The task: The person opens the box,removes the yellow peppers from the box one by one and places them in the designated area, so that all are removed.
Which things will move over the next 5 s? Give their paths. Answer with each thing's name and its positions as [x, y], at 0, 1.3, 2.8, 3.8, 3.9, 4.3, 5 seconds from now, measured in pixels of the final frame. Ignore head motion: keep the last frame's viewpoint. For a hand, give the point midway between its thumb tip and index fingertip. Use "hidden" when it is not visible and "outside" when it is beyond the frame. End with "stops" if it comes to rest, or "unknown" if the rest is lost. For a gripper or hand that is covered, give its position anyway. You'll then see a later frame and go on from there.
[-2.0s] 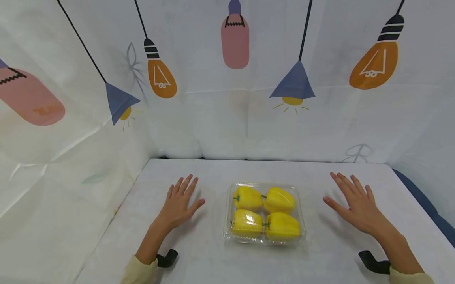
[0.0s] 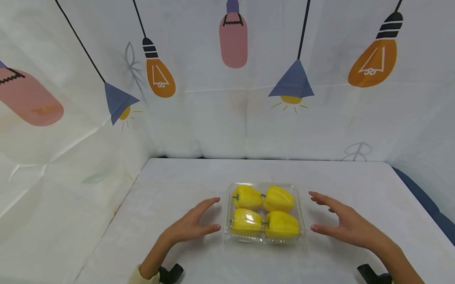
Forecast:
left hand: [220, 215] [225, 225] [226, 227] [225, 230] [225, 230] [225, 227] [225, 226]
right hand: [312, 213] [305, 224] stops

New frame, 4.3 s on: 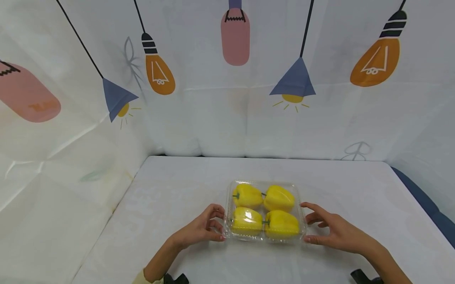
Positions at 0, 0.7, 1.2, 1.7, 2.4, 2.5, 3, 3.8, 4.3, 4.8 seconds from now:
right hand: [305, 223] [305, 222] [305, 223] [305, 223] [305, 224] [305, 225] [306, 233] [310, 244] stops

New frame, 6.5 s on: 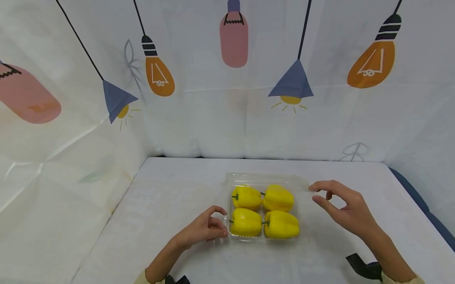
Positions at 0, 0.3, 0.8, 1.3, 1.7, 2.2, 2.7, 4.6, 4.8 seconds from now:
clear plastic clamshell box: [264, 208] [264, 205] [265, 203] stops
right hand: [316, 198] [313, 187] [310, 180] [307, 171] [301, 172] [298, 175] [297, 173] [293, 180] [293, 180]

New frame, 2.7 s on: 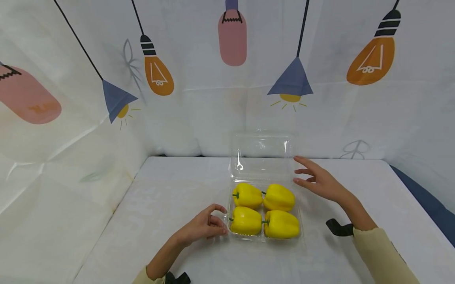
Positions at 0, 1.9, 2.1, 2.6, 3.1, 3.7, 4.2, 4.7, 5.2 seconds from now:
right hand: [297, 171] [293, 178] [293, 178] [293, 180] [294, 179] [300, 178] [301, 182] [300, 187] [298, 192]

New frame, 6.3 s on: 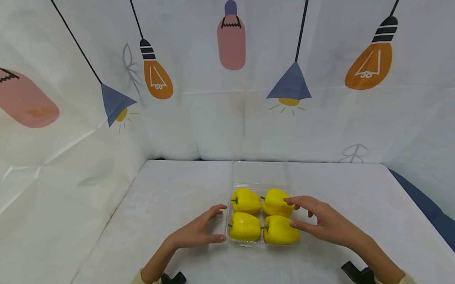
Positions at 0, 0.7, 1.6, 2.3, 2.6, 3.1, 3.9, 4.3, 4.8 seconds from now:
right hand: [291, 216] [287, 222] [285, 228] [283, 230] [282, 231] [282, 233] [282, 231] [283, 230] [285, 226]

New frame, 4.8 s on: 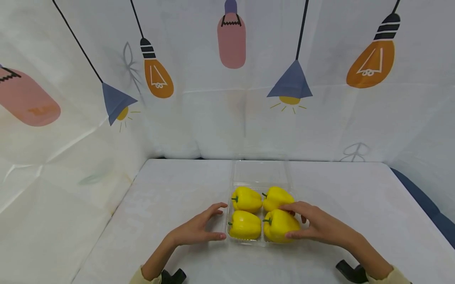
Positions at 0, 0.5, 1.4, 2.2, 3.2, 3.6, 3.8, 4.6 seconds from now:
yellow bell pepper: [282, 226] [282, 226] [287, 226] [299, 218] [317, 202] [320, 200] [321, 199] [318, 203]
right hand: [285, 225] [286, 224] [292, 225] [303, 217] [322, 199] [325, 197] [326, 197] [322, 198]

